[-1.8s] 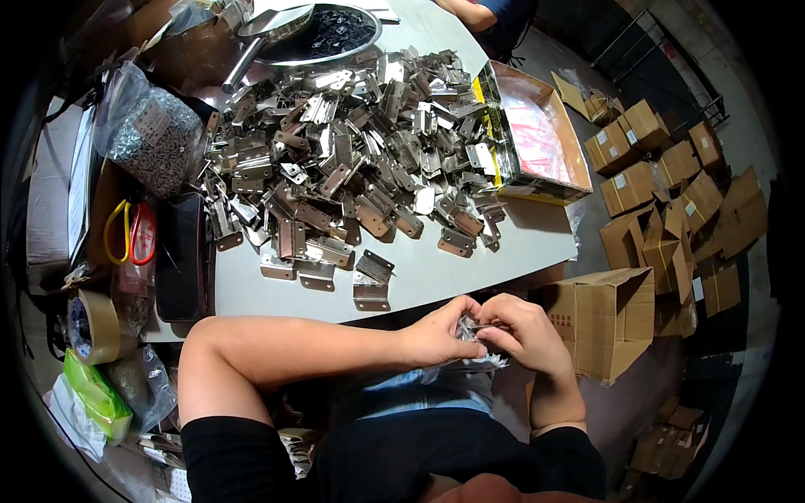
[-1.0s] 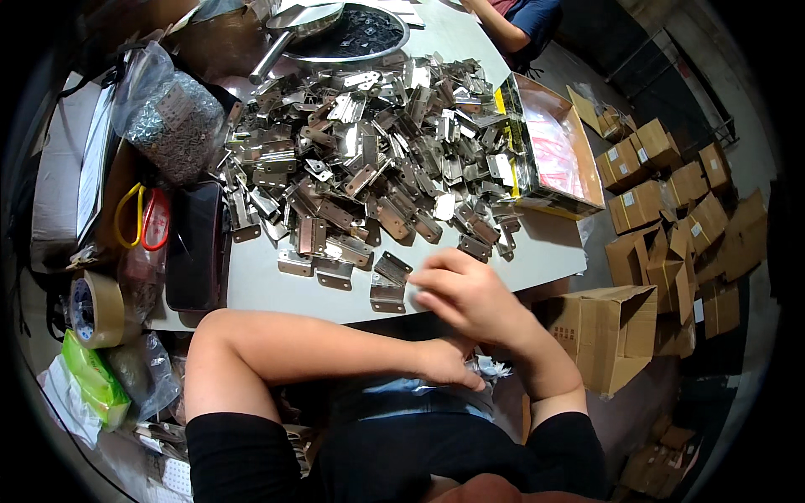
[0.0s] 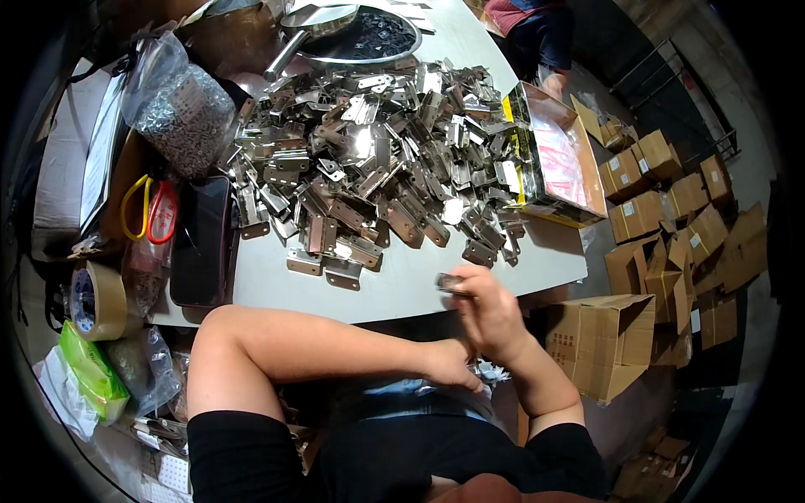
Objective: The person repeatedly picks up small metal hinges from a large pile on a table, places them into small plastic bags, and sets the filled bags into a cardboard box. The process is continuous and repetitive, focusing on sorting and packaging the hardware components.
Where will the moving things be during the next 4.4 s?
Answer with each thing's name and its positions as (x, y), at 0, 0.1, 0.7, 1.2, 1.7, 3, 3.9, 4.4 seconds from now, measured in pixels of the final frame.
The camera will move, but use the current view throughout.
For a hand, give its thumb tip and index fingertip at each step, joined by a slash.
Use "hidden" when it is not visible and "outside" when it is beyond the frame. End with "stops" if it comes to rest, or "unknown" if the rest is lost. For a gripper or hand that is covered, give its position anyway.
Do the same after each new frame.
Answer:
small clear zip bag: (475, 366) (479, 362) (476, 351) (481, 348) (481, 348) (477, 352) (480, 342) (482, 328)
dark metal hinge: (449, 283) (485, 299) (483, 338) hidden hidden hidden hidden hidden
silver metal hinge: (449, 287) (485, 303) (482, 342) hidden hidden hidden hidden hidden
silver metal hinge: (479, 254) (479, 254) (479, 254) (479, 254) (479, 254) (492, 279) (503, 342) hidden
silver metal hinge: (511, 250) (511, 250) (511, 250) (503, 261) (495, 271) (488, 271) (486, 340) hidden
left hand: (479, 391)/(479, 373) (487, 387)/(496, 357) (493, 378)/(497, 341) (493, 378)/(497, 342) (491, 376)/(493, 345) (486, 378)/(491, 344) (495, 369)/(493, 334) (509, 347)/(507, 311)
right hand: (454, 298)/(458, 289) (490, 317)/(493, 306) (491, 342)/(499, 332) (507, 274)/(498, 253) (493, 276)/(496, 263) (501, 273)/(500, 267) (500, 345)/(498, 336) (490, 359)/(492, 346)

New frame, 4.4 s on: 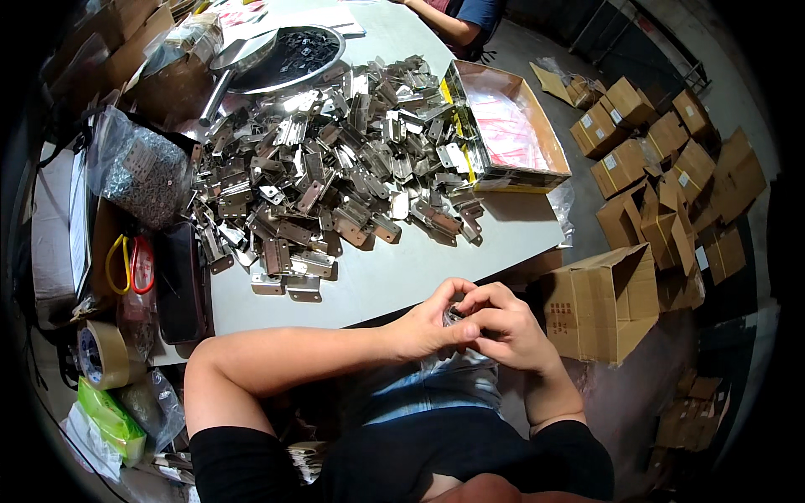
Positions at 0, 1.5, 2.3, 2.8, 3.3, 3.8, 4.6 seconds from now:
small clear zip bag: (453, 316) (454, 260) (588, 265) hidden hidden hidden hidden
small clear zip bag: hidden hidden hidden hidden (522, 129) (487, 305) (455, 300)
left hand: (480, 331)/(479, 294) (444, 254)/(447, 251) (448, 270)/(445, 265) (453, 279)/(448, 272) (458, 284)/(455, 266) (477, 304)/(486, 283) (469, 296)/(466, 298)
right hand: (468, 346)/(467, 332) (469, 263)/(476, 248) (611, 269)/(612, 272) (615, 226)/(614, 224) (518, 152)/(520, 151) (499, 315)/(514, 317) (481, 313)/(491, 311)

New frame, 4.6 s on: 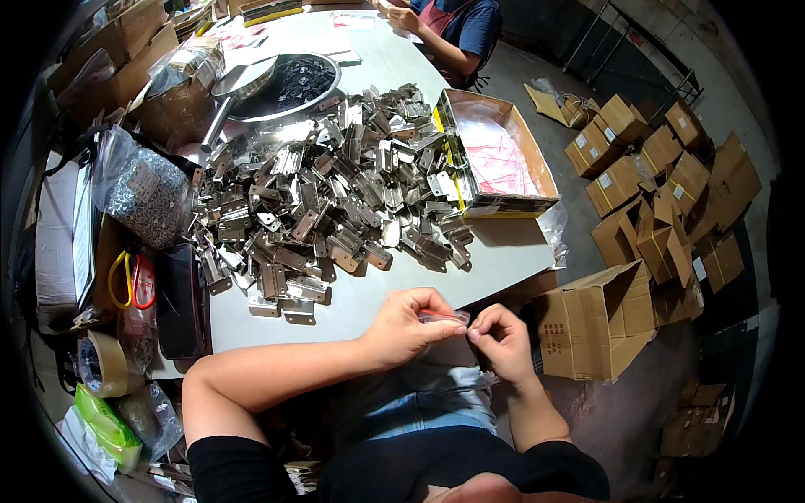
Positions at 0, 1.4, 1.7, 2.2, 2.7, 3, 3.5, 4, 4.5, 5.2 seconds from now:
small clear zip bag: (445, 323) (449, 351) (450, 353) (450, 356) (450, 350) (452, 349) (450, 350) (452, 352) stops
silver metal hinge: (460, 257) (462, 255) (470, 264) (486, 248) (474, 248) (452, 341) hidden hidden hidden hidden
silver metal hinge: (460, 235) (460, 235) (460, 235) (460, 235) (470, 246) (451, 339) hidden hidden hidden hidden
pair of metal hinges: hidden (434, 256) (434, 256) (434, 256) (434, 256) (434, 256) (433, 253) (441, 257) (459, 286) (467, 278)
left hand: (458, 320)/(456, 322) (456, 366)/(458, 330) (456, 371)/(462, 333) (456, 374)/(462, 338) (459, 376)/(466, 333) (465, 373)/(469, 337) (461, 377)/(468, 348) (459, 379)/(469, 347) (459, 384)/(469, 354) (457, 387)/(467, 356)
right hand: (471, 335)/(481, 334) (467, 268)/(470, 263) (474, 271)/(482, 267) (487, 258)/(492, 255) (481, 261)/(485, 257) (470, 355)/(469, 347) (449, 262)/(453, 257) (447, 272)/(456, 263) (457, 310)/(473, 295) (473, 277)/(482, 268)

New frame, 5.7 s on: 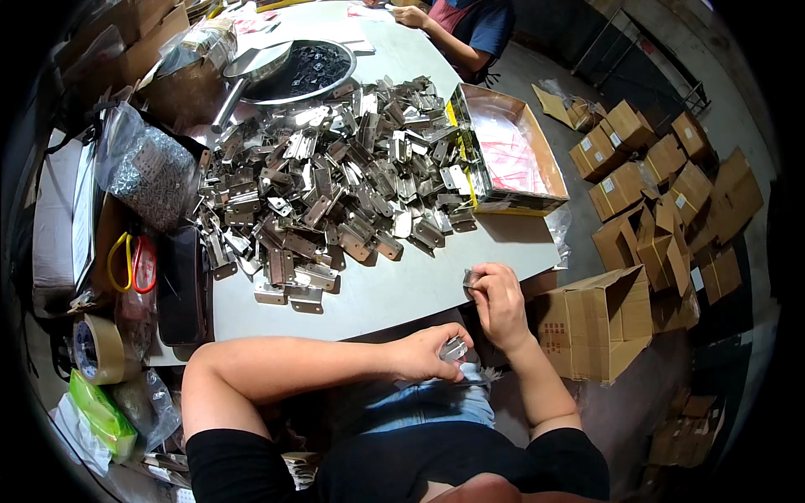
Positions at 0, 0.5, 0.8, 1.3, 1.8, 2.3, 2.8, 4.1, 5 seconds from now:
small clear zip bag: (453, 351) (453, 344) (453, 347) (458, 355) (455, 355) (454, 376) (453, 372) (452, 348) (457, 356)
pair of metal hinges: (472, 283) (459, 336) hidden hidden hidden hidden hidden hidden hidden
silver metal hinge: (426, 234) (426, 234) (426, 234) (442, 268) (431, 233) (442, 291) (460, 243) (462, 323) hidden
left hand: (460, 379)/(470, 349) (467, 371)/(474, 339) (468, 371)/(472, 336) (466, 379)/(474, 348) (462, 381)/(472, 350) (456, 403)/(470, 373) (456, 398)/(469, 368) (468, 375)/(469, 346) (474, 379)/(477, 356)
right hand: (477, 290)/(481, 284) (472, 349)/(471, 339) (461, 327)/(456, 318) (450, 278)/(454, 270) (439, 263)/(441, 242) (451, 304)/(453, 293) (463, 267)/(474, 244) (471, 337)/(474, 323) (435, 230)/(445, 224)

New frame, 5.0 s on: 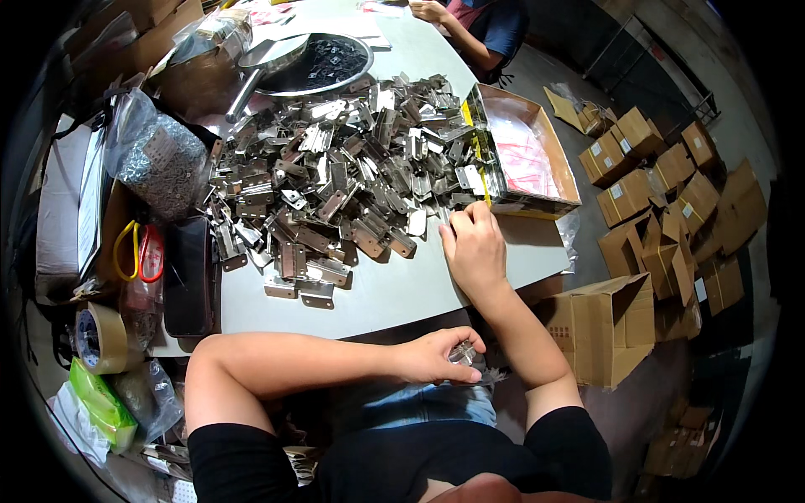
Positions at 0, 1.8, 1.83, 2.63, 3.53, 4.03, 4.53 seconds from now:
small clear zip bag: (464, 356) (465, 335) (466, 335) (457, 295) (462, 272) (456, 279) (487, 290)
silver metal hinge: (445, 216) (469, 330) (469, 330) hidden hidden hidden hidden
left hand: (480, 379)/(483, 357) (481, 366)/(494, 313) (480, 370)/(494, 313) (478, 325)/(471, 257) (461, 284)/(458, 252) (455, 267)/(452, 267) (450, 279)/(449, 273)
right hand: (447, 230)/(457, 224) (475, 355)/(477, 340) (473, 355)/(477, 341) (463, 327)/(474, 315) (476, 288)/(483, 272) (461, 276)/(469, 271) (518, 297)/(522, 298)

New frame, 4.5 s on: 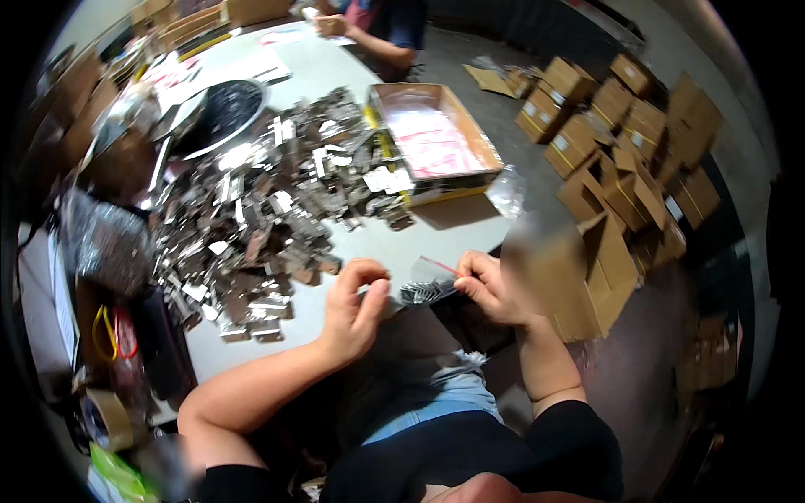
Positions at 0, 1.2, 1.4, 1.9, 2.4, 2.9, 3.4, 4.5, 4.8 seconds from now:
small clear zip bag: hidden (442, 146) (449, 137) (429, 203) (431, 318) (417, 322) (414, 326) (428, 368) (425, 361)
silver metal hinge: hidden hidden hidden hidden hidden hidden hidden (391, 295) (409, 276)
left hand: (384, 283)/(383, 277) (397, 289)/(393, 283) (400, 291)/(393, 281) (402, 285)/(387, 258) (421, 313)/(429, 305) (414, 314)/(414, 318) (418, 327)/(416, 315) (429, 385)/(437, 361) (426, 376)/(430, 352)
right hand: (462, 281)/(469, 280) (444, 159)/(450, 155) (452, 153)/(466, 155) (438, 224)/(441, 222) (433, 315)/(440, 312) (438, 311)/(440, 306) (425, 353)/(417, 321) (390, 310)/(371, 275) (417, 255)/(409, 245)

